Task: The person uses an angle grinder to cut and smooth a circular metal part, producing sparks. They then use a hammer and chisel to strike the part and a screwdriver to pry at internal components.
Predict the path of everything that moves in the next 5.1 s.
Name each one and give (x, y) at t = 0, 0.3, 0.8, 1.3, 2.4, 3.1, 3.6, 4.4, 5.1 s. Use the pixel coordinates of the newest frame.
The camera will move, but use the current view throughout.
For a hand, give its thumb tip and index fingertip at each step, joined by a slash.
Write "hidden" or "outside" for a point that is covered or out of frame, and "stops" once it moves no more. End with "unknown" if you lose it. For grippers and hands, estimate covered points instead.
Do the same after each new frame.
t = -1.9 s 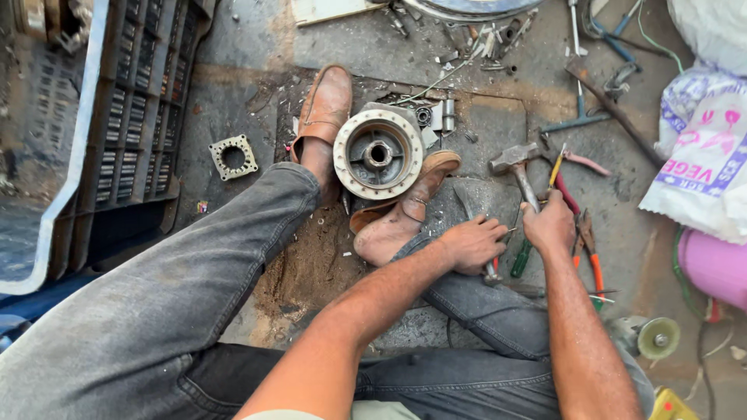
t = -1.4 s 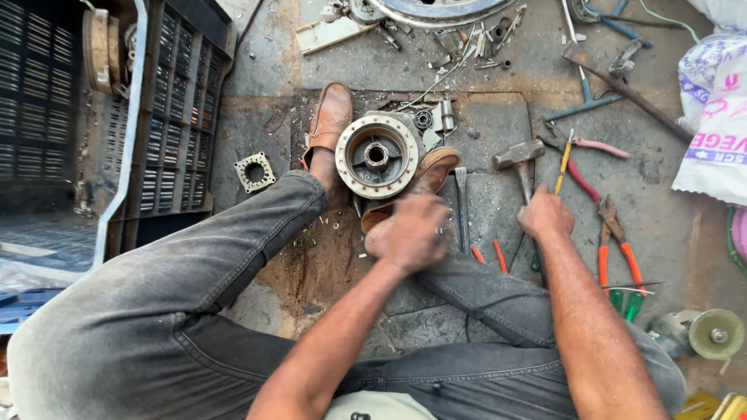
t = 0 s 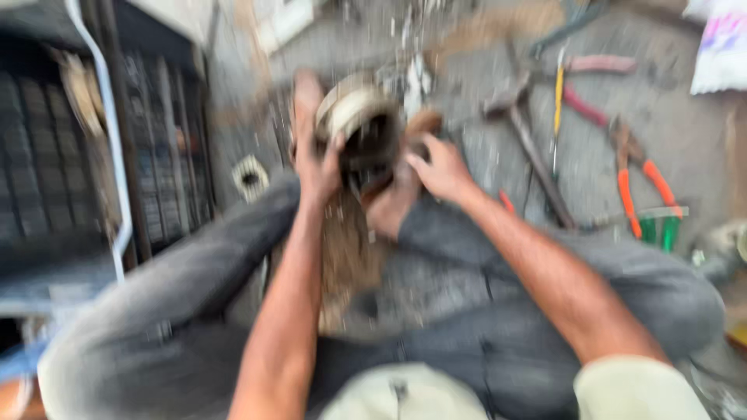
steel chisel: hidden (465, 167) (461, 108) (448, 173) (476, 148) (408, 115) (428, 102) (416, 103) (499, 146)
left hand: (337, 134)/(311, 109) (342, 137)/(317, 116) (348, 138)/(322, 105) (345, 132)/(319, 104) (349, 132)/(326, 100) (346, 126)/(314, 96) (348, 130)/(327, 103) (344, 130)/(324, 109) (320, 112)/(312, 96)
right hand: (409, 161)/(415, 142) (453, 172)/(472, 161) (454, 113)/(470, 96) (443, 162)/(444, 155) (459, 158)/(469, 148) (408, 107)/(425, 107) (419, 100)/(439, 103) (398, 100)/(412, 103) (492, 148)/(502, 148)

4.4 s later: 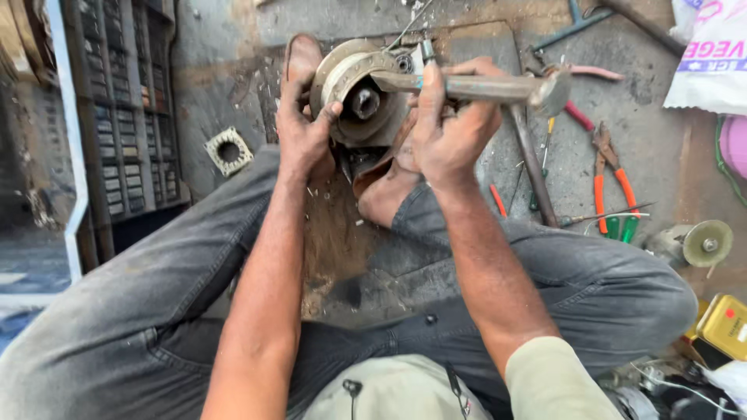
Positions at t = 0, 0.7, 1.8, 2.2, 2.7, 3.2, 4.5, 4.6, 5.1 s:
steel chisel: (465, 86) (534, 141) (499, 136) (490, 137) (441, 153) (382, 148) (379, 134) (378, 127) (381, 135)
left hand: (339, 105)/(316, 79) (310, 81)/(300, 62) (309, 86)/(307, 72) (315, 88)/(317, 77) (321, 88)/(319, 76) (327, 87)/(325, 76) (332, 87)/(325, 70) (336, 82)/(326, 72) (340, 78)/(330, 76)
right hand: (419, 80)/(433, 85) (506, 141)/(515, 142) (494, 146)/(499, 148) (494, 144)/(490, 145) (453, 186)/(445, 164) (413, 198)/(411, 163) (413, 157)/(410, 132) (416, 153)/(407, 121) (423, 166)/(427, 149)

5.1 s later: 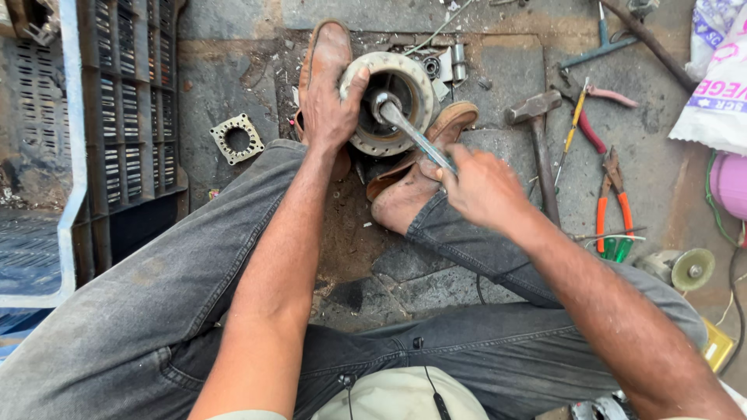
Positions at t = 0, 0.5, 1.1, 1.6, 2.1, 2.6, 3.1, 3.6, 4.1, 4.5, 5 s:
round metal wheel hub: (386, 104) (386, 105) (376, 105) (369, 104) (381, 109) (385, 109) stops
steel chisel: (425, 145) (412, 135) (538, 123) (511, 158) (488, 170) stops
long screwdriver with yellow shaft and green handle: (568, 142) (568, 142) (568, 142) (568, 142) (568, 146) (656, 64) (423, 168) (402, 179) (381, 186) (375, 192) (369, 199)
left hand: (364, 72)/(349, 68) (368, 75)/(352, 63) (356, 75)/(343, 67) (350, 73)/(336, 65) (357, 80)/(345, 71) (363, 79)/(348, 70) (368, 75)/(347, 75) (370, 72)/(357, 63) (369, 74)/(358, 67) (372, 78)/(357, 67) (372, 76)/(364, 69)
right hand: (442, 174)/(446, 156) (434, 178)/(437, 160) (515, 164)/(527, 156) (482, 197)/(498, 194) (552, 181)/(562, 178) (628, 114)/(625, 112) (460, 224)/(449, 188) (423, 215)/(417, 191) (388, 220)/(384, 198) (379, 215)/(378, 200) (371, 214)/(380, 197)

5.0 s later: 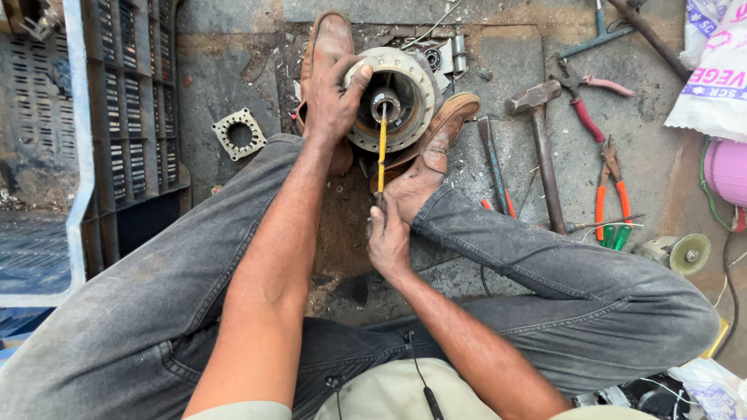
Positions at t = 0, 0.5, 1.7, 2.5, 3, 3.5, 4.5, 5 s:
round metal wheel hub: (389, 100) (389, 103) (392, 103) (392, 91) (393, 94) (382, 93) (369, 92) (356, 91)
long screwdriver with yellow shaft and green handle: (381, 188) (379, 189) (371, 187) (399, 175) (449, 153) (440, 149) (442, 162) (401, 168)
left hand: (374, 68)/(365, 62) (382, 78)/(366, 64) (381, 79)/(367, 51) (375, 65)/(358, 44) (375, 63)/(358, 48) (367, 59)/(349, 34) (348, 57)/(334, 48) (348, 45)/(312, 49)
right hand: (375, 207)/(383, 191) (371, 200)/(376, 188) (354, 190)/(364, 181) (388, 203)/(394, 199) (451, 175)/(466, 169) (446, 170)/(458, 165) (432, 181)/(444, 178) (385, 184)/(384, 183)

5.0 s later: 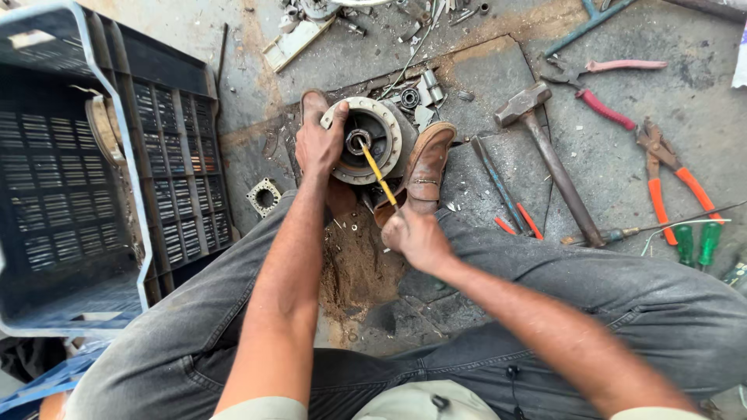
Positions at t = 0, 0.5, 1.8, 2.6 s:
round metal wheel hub: (362, 140) (363, 139) (380, 141) (382, 140)
long screwdriver with yellow shaft and green handle: (393, 203) (383, 210) (411, 194) (431, 185)
left hand: (342, 108)/(322, 117) (345, 106)/(326, 109) (375, 104)/(371, 102) (368, 103)/(362, 101)
right hand: (394, 217)/(398, 216) (380, 218)/(384, 214) (418, 209)/(409, 186) (452, 217)/(436, 182)

